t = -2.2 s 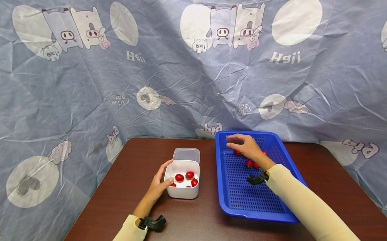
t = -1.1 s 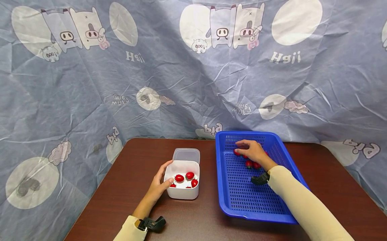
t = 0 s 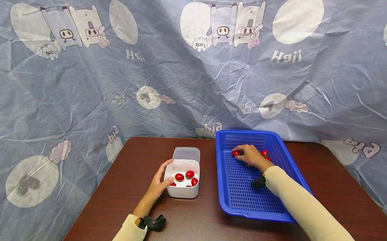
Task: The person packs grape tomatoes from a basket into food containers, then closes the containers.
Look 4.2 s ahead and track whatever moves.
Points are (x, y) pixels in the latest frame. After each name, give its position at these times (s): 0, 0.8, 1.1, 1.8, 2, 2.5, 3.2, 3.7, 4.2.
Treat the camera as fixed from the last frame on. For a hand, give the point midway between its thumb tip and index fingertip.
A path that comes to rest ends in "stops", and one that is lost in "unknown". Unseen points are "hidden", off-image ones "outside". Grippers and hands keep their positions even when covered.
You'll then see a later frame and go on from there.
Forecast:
red grape tomato: (235, 153) (235, 151) (235, 148) (232, 142) (230, 141) (220, 141) (206, 147) (198, 154) (194, 162)
right hand: (239, 154) (238, 152) (238, 149) (234, 143) (233, 141) (222, 141) (208, 148) (201, 156) (197, 164)

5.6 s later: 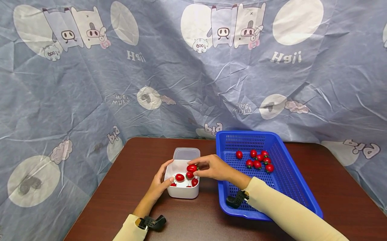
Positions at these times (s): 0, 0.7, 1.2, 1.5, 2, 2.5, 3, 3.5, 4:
red grape tomato: (192, 168) (187, 182) stops
right hand: (196, 170) (196, 170) (196, 169) (198, 164) (212, 151) (227, 143) (237, 142) (243, 145) (242, 150)

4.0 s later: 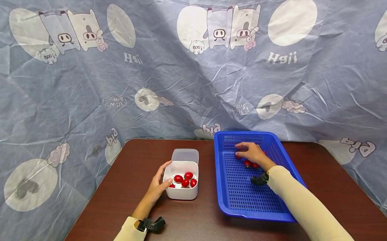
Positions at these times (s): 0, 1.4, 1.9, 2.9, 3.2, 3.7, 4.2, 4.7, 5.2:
red grape tomato: (238, 156) (239, 155) (240, 149) (229, 143) (220, 144) (205, 152) (196, 163) (193, 169) (191, 186)
right hand: (240, 150) (241, 156) (242, 149) (230, 143) (221, 145) (207, 152) (198, 165) (193, 171) (194, 169)

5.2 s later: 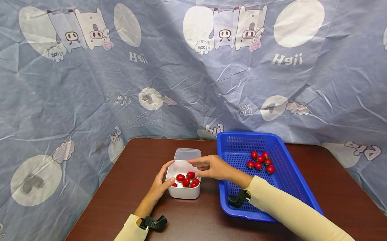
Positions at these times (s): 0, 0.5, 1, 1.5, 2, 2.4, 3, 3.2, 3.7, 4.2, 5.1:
red grape tomato with green stem: (250, 165) (250, 165) (250, 165) (250, 165) (250, 165) (250, 165) (248, 165) (246, 166) (247, 167) (246, 166) (241, 153)
right hand: (197, 169) (201, 166) (214, 159) (231, 154) (244, 154) (249, 157) (249, 164) (249, 167) (250, 169) (249, 167) (243, 154)

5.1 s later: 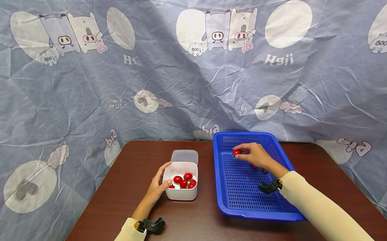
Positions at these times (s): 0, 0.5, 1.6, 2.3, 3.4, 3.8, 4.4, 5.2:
red grape tomato with green stem: (236, 153) (227, 149) (199, 159) (193, 166) (192, 174) stops
right hand: (239, 154) (228, 150) (202, 161) (197, 168) (196, 170) (196, 168) (206, 157) (236, 144)

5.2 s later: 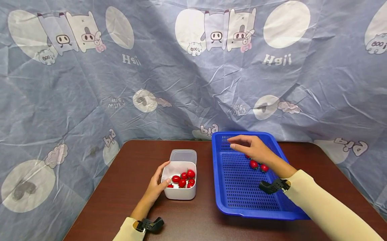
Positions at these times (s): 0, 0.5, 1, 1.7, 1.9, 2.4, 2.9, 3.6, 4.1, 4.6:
right hand: (234, 143) (254, 137) (280, 138) (298, 148) (296, 151) (293, 156) stops

